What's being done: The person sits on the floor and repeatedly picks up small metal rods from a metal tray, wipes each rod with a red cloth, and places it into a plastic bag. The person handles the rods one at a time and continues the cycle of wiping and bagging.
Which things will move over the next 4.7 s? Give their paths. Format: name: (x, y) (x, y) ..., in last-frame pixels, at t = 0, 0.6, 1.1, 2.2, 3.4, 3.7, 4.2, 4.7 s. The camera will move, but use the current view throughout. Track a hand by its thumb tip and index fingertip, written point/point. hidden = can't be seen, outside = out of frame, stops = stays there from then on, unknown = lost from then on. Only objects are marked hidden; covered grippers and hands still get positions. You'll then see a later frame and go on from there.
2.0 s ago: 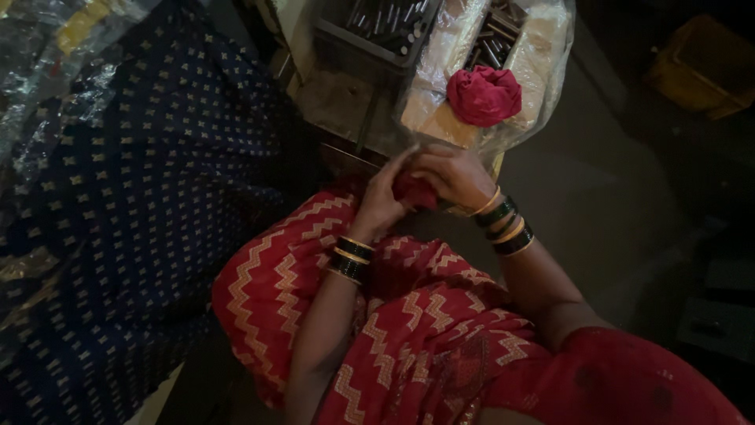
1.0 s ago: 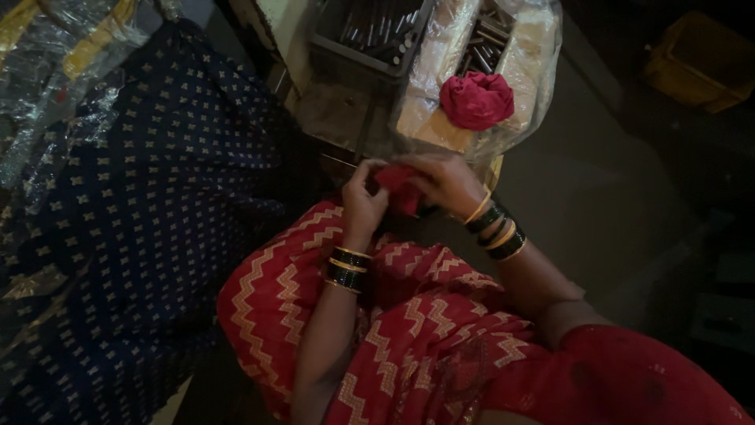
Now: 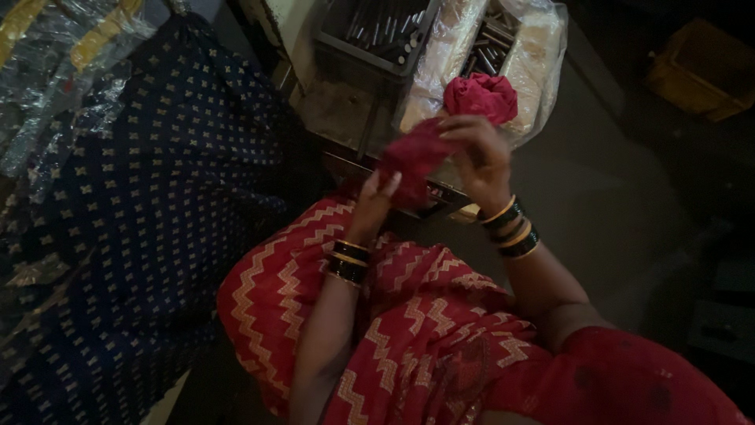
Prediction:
small dark red cloth: (413, 158) (379, 157) (407, 143) (382, 13) stops
crumpled bright red cloth: (481, 99) (481, 99) (481, 99) (481, 99) (481, 99) (481, 99) (468, 97) (401, 131)
left hand: (393, 178)/(397, 167) (351, 161)/(372, 145) (368, 161)/(377, 153) (343, 159)/(349, 154) (348, 164)/(355, 156) (352, 164)/(359, 157) (355, 168)/(361, 162) (329, 160)/(335, 144)
right hand: (447, 149)/(441, 139) (413, 168)/(402, 153) (426, 152)/(420, 139) (425, 11)/outside (415, 1)/outside (451, 27)/(453, 25) (460, 127)/(470, 88) (418, 153)/(412, 126)

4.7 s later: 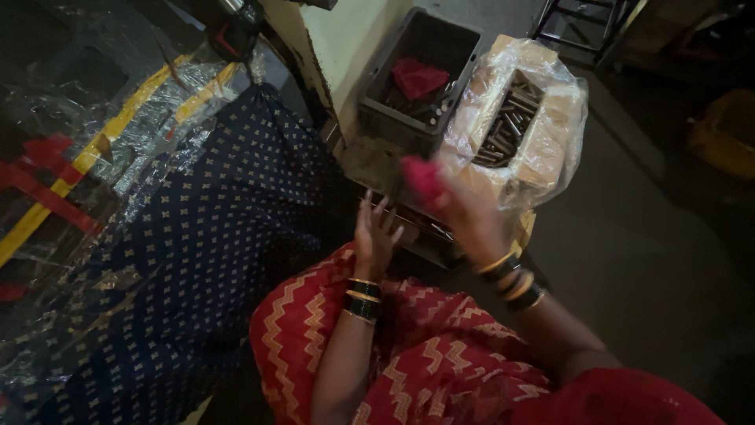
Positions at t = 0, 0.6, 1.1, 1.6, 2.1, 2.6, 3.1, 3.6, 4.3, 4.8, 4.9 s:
crumpled bright red cloth: (425, 181) (404, 213) (425, 215) (393, 222) (380, 224) (411, 210) (435, 221) (430, 239) (444, 233) (460, 171) (459, 169)
left hand: (363, 205)/(370, 192) (402, 223)/(421, 208) (421, 232)/(396, 198) (379, 224)/(381, 213) (360, 213)/(374, 209) (405, 225)/(430, 213) (431, 241)/(443, 233) (409, 240)/(416, 233) (420, 250)/(418, 227) (429, 196)/(431, 158) (429, 199)/(430, 158)
right hand: (446, 204)/(441, 178) (408, 231)/(400, 207) (454, 198)/(433, 195) (401, 236)/(391, 220) (406, 236)/(406, 214) (408, 229)/(407, 214) (440, 195)/(433, 209) (468, 162)/(466, 149) (438, 102)/(455, 81) (473, 96)/(463, 91) (488, 105)/(485, 90)

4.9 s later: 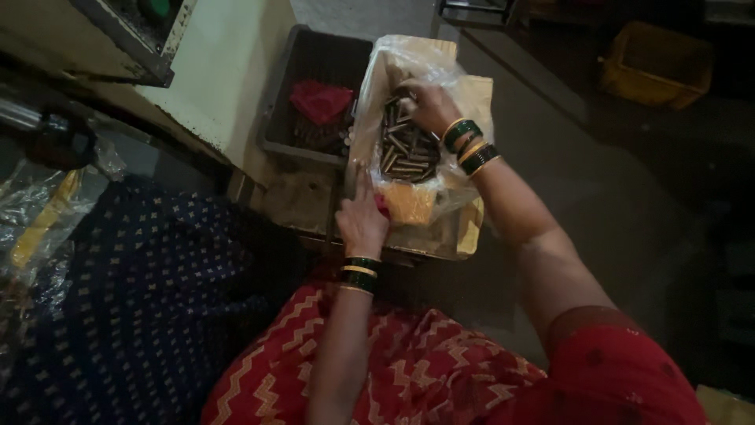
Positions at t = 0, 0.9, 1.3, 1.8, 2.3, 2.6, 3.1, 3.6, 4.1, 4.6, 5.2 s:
right hand: (406, 103)/(399, 88) (434, 117)/(430, 94) (424, 135)/(415, 103) (412, 124)/(400, 76) (412, 98)/(406, 57) (396, 132)/(381, 97) (400, 119)/(398, 90) (420, 174)/(400, 157) (441, 154)/(434, 148) (446, 159)/(434, 152) (444, 170)/(441, 153)

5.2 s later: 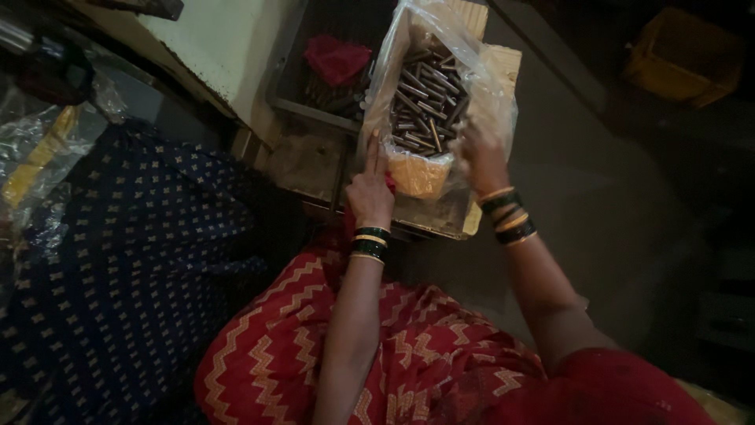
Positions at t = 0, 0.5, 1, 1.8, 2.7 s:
crumpled bright red cloth: (389, 183) (386, 205) (389, 197) (456, 118) (454, 134)
left hand: (377, 183)/(377, 142) (378, 222)/(359, 169) (346, 222)/(381, 207) (356, 222)/(372, 218) (325, 220)/(341, 213)
right hand: (456, 147)/(454, 128) (400, 210)/(397, 182) (376, 217)/(372, 197) (423, 133)/(431, 115) (71, 87)/outside

